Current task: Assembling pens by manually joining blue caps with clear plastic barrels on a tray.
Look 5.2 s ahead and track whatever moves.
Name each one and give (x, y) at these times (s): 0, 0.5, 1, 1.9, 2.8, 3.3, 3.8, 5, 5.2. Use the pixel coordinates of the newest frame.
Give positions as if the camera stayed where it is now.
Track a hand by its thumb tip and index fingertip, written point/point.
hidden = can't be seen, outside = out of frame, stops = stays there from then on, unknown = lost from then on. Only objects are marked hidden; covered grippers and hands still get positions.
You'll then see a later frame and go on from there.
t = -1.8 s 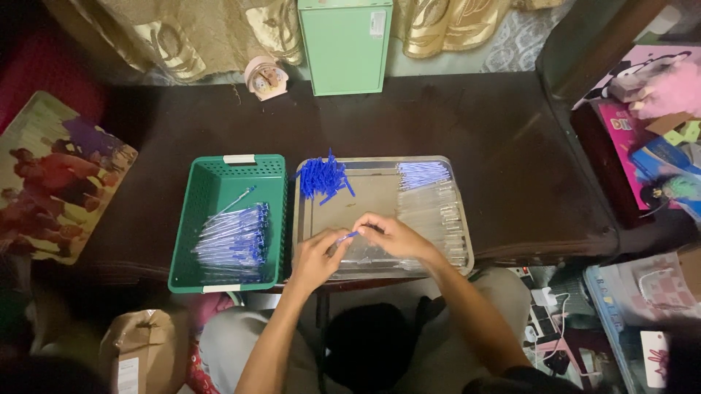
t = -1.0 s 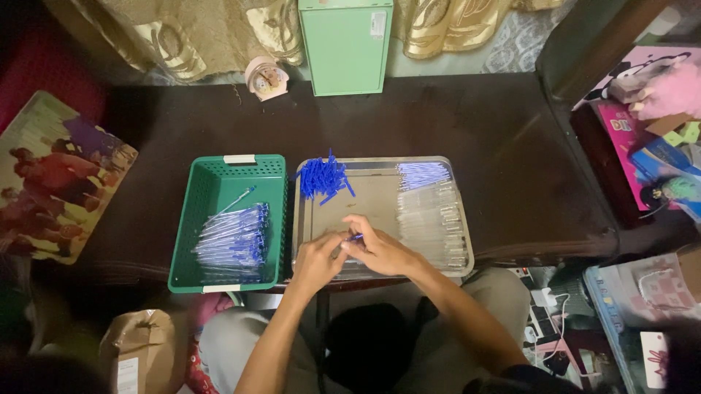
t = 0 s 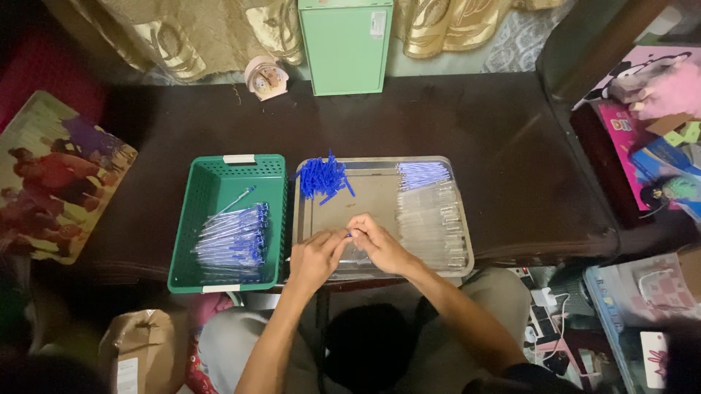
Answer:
clear pen barrel with refill: (337, 240) (341, 239) (343, 238) (230, 221) (232, 224) hidden hidden hidden hidden
left hand: (348, 238)/(348, 235) (345, 241)/(343, 236) (350, 242)/(343, 241) (240, 241)/(254, 229) (234, 250)/(247, 228) (240, 240)/(248, 220) (417, 244)/(420, 231) (448, 263)/(448, 263) (448, 264)/(448, 265)
right hand: (356, 232)/(349, 227) (356, 234)/(346, 224) (356, 238)/(344, 217) (400, 196)/(393, 190) (413, 190)/(408, 186) (428, 186)/(423, 181) stops

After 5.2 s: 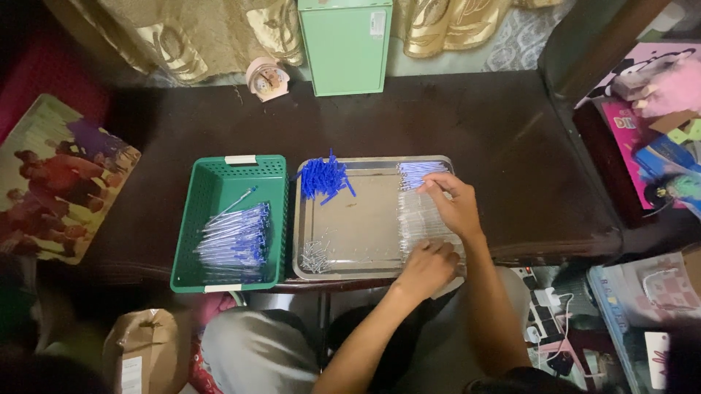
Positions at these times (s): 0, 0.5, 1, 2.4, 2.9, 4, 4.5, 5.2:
clear plastic pen barrel: hidden hidden (367, 226) (331, 234) (331, 232) (330, 232) (327, 236) (333, 240)
left hand: (447, 264)/(448, 264) (446, 260)/(450, 256) (368, 236)/(365, 229) (332, 237)/(342, 228) (337, 235)/(342, 229) (336, 234)/(340, 228) (336, 236)/(341, 232) (343, 242)/(349, 237)
right hand: (427, 184)/(422, 180) (426, 184)/(421, 180) (379, 232)/(373, 221) (341, 267)/(347, 263) (336, 270)/(342, 261) (338, 262)/(342, 260) (354, 253)/(353, 252) (361, 236)/(359, 229)

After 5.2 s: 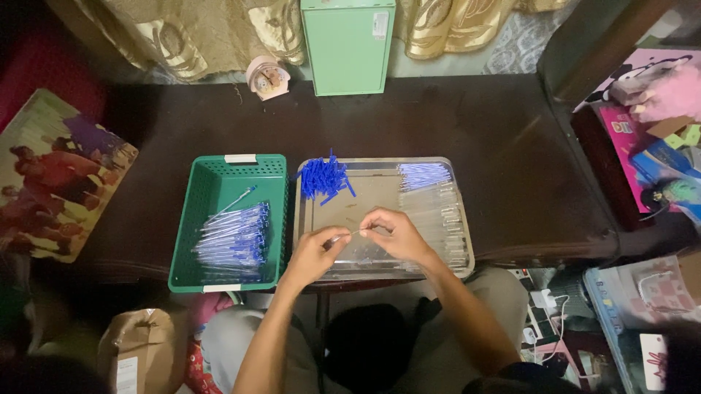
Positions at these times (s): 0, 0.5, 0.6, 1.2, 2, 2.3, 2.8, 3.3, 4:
thin blue ink refill: hidden hidden hidden hidden hidden hidden hidden (395, 209) (379, 222)
right hand: (363, 235)/(360, 228) (358, 237)/(358, 230) (357, 237)/(356, 230) (362, 234)/(362, 229) (426, 178)/(425, 172) (432, 177)/(430, 172) (434, 179)/(432, 173) (400, 213)/(397, 207) (382, 224)/(380, 220)

